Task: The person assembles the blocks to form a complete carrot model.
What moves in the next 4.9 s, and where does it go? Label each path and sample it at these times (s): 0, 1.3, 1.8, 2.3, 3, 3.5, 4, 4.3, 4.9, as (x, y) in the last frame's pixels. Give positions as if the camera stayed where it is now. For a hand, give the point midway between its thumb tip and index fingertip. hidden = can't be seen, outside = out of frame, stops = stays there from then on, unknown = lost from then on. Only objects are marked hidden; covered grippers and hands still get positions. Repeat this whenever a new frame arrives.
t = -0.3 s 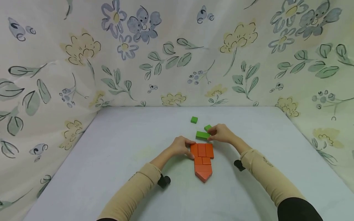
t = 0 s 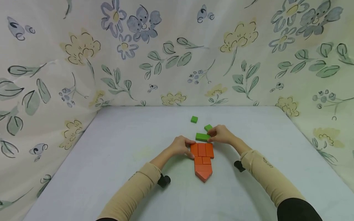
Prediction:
small green square block: (208, 128) (208, 128) (208, 128) (208, 128) (208, 128) (209, 127) (209, 128) (204, 129) (199, 131)
right hand: (207, 139) (205, 138) (206, 138) (205, 139) (210, 125) (211, 128) (210, 129) (206, 129) (199, 131)

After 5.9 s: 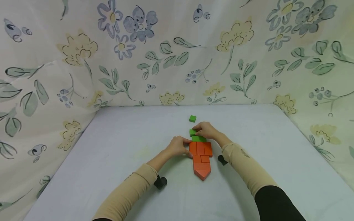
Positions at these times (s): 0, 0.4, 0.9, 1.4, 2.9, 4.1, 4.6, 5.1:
small green square block: (192, 118) (192, 118) (192, 118) (192, 118) (196, 122) (204, 131) stops
right hand: (194, 132) (194, 131) (194, 130) (194, 130) (198, 122) (206, 132) (207, 134) (207, 135)

